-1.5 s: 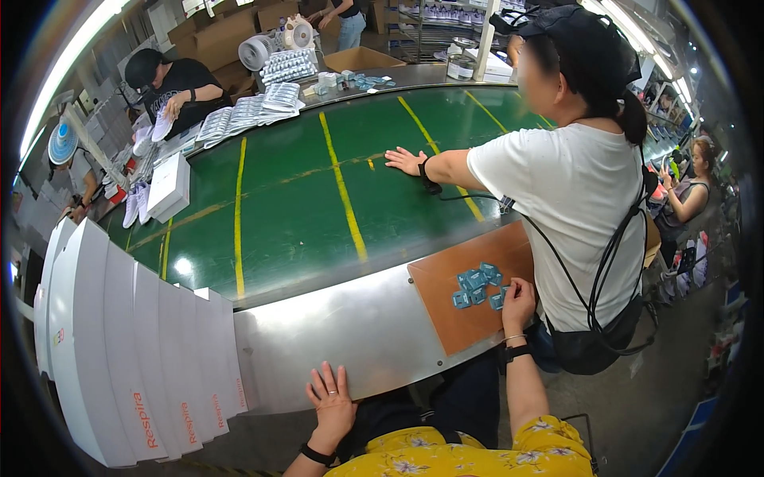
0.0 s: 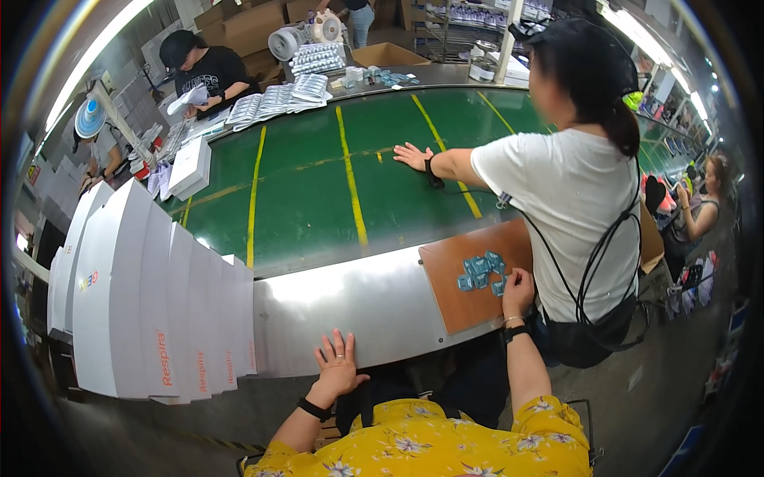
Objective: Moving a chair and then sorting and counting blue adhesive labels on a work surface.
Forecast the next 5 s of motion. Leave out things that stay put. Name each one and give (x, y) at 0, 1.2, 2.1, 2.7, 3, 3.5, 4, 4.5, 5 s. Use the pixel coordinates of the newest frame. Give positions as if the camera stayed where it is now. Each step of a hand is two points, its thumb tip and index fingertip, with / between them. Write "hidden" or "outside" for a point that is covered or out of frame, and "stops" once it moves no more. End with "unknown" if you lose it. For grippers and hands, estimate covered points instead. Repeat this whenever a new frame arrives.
stack of blue-and-white labels: (355, 78) (355, 78) (427, 111) (542, 103) (542, 103) (542, 103) (542, 103) (542, 103) hidden
left hand: (364, 372)/(350, 334) (317, 227)/(307, 214) (306, 229)/(297, 215) (299, 228)/(291, 217) (296, 231)/(288, 218) (293, 231)/(285, 217) (326, 193)/(317, 181) (356, 187)/(348, 174) (347, 196)/(340, 181)
right hand: (515, 273)/(516, 270) (339, 101)/(339, 86) (437, 130)/(433, 127) (404, 210)/(406, 212) (386, 204)/(401, 208) (376, 199)/(394, 205) (371, 198)/(386, 205) (404, 101)/(417, 92) (386, 90)/(403, 72)

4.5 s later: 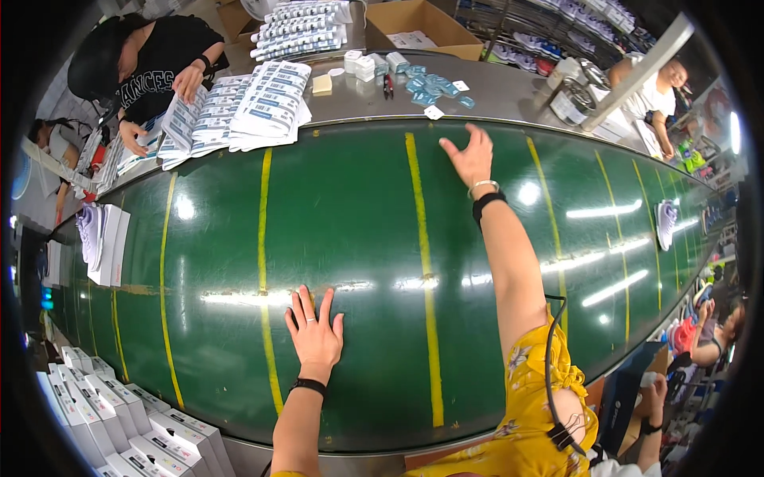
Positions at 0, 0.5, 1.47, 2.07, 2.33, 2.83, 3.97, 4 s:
large bunch of blue labels: (431, 88) (431, 88) (421, 94) (420, 94) (428, 101) (425, 111) (539, 300) (550, 315)
left hand: (337, 316)/(326, 291) (323, 330)/(313, 303) (309, 333)/(298, 308) (301, 331)/(290, 307) unknown
right hand: (440, 144)/(465, 128) (411, 105)/(447, 75) (404, 100)/(422, 81) (409, 97)/(419, 83) (414, 91)/(426, 71) (422, 124)/(412, 107) (538, 299)/(538, 284) (549, 313)/(550, 299)

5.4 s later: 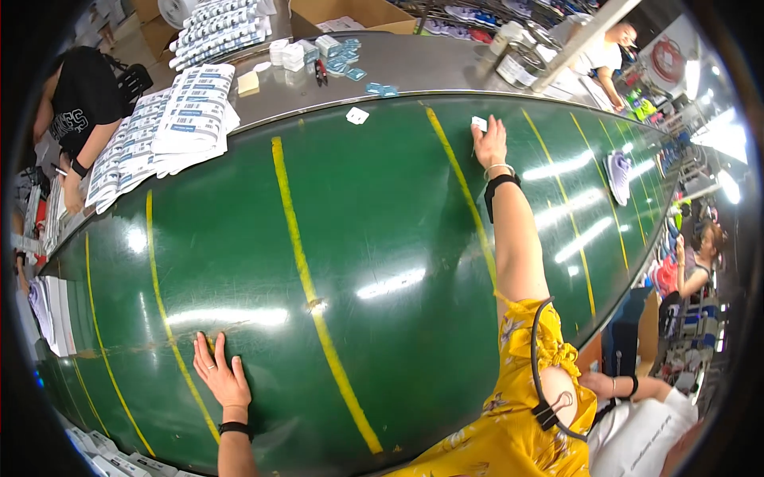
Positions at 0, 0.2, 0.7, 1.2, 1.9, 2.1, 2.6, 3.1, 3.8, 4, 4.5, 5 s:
white-backed square label: (357, 116) (357, 116) (357, 116) (357, 116) (300, 135) (301, 139) (365, 263) hidden hidden hidden hidden hidden
white-backed square label: (479, 123) (459, 120) (473, 127) (433, 117) (323, 122) (322, 127) (377, 249) hidden hidden hidden hidden hidden
left hand: (233, 356)/(219, 335) (227, 361)/(211, 340) (228, 360)/(212, 339) (220, 364)/(205, 343) (219, 364)/(204, 343) unknown
right hand: (470, 126)/(492, 116) (457, 116)/(467, 108) (461, 132)/(473, 123) (429, 120)/(435, 118) (319, 140)/(322, 117) (320, 143)/(330, 120) (375, 267)/(377, 246) (536, 439)/(531, 432) (387, 148)/(404, 118) (356, 106)/(390, 81) (325, 81)/(341, 56) (338, 74)/(343, 58)

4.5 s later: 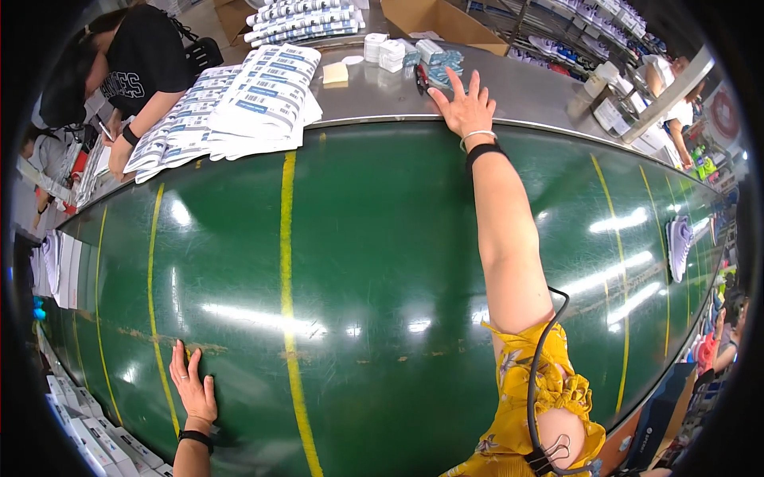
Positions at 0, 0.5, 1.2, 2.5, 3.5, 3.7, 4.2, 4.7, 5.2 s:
small bunch of blue labels: (444, 76) (447, 84) (456, 94) (454, 117) outside hidden outside stops
left hand: (210, 374)/(197, 349) (203, 372)/(190, 349) (199, 371)/(188, 349) (185, 369)/(174, 347) (177, 338)/(164, 321) (289, 427)/(273, 400) outside/(311, 473) outside/(313, 473) outside/(318, 476)
right hand: (430, 91)/(448, 68) (444, 87)/(449, 71) (448, 75)/(444, 83) (463, 125)/(445, 109) (549, 449)/(552, 433) (573, 460)/(578, 453) (591, 447)/(599, 434) (554, 464)/(549, 462) (502, 450)/(501, 443)

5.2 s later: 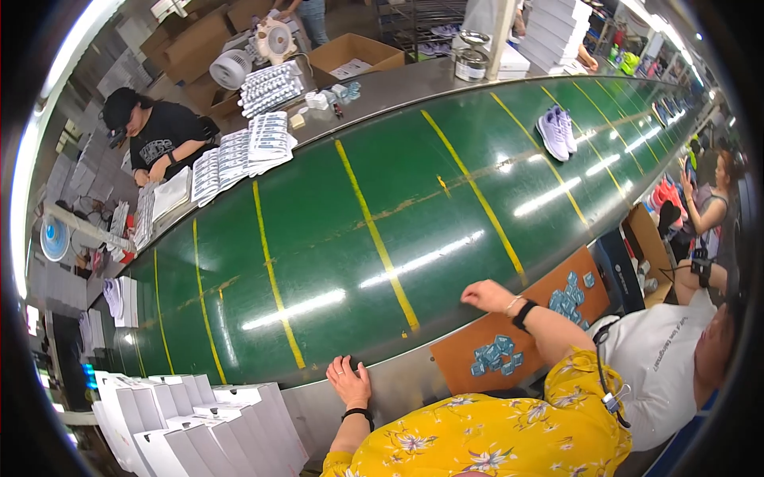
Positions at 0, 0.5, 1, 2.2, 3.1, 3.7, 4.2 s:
left hand: (359, 366)/(347, 358) (359, 367)/(348, 360) (356, 366)/(348, 361) (355, 356)/(346, 346) stops
right hand: (465, 300)/(464, 298) (404, 291)/(419, 305) (399, 302)/(406, 310) (424, 414)/(431, 415) stops

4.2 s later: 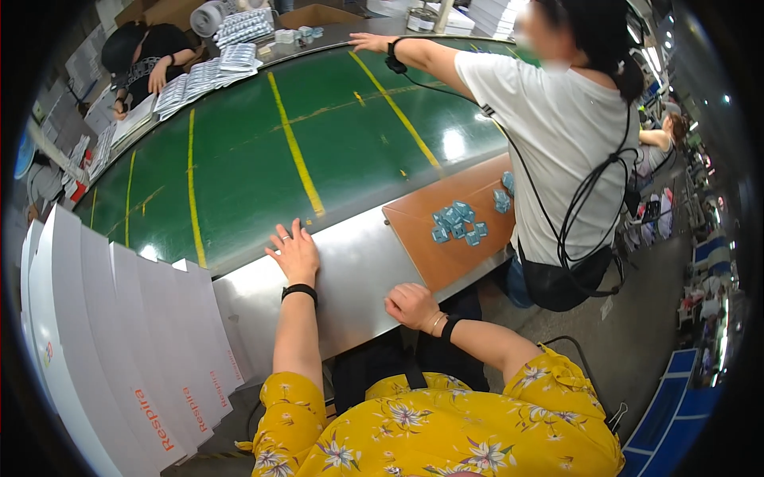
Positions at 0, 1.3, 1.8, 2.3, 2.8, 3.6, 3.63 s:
small cluster of blue labels: (501, 200) (484, 202) (475, 203) stops
right hand: (389, 301)/(397, 301) (489, 216)/(490, 201) (483, 214)/(482, 196) (467, 227)/(456, 214) (590, 341)/(583, 335) (544, 407)/(539, 405) (539, 408)/(537, 402)

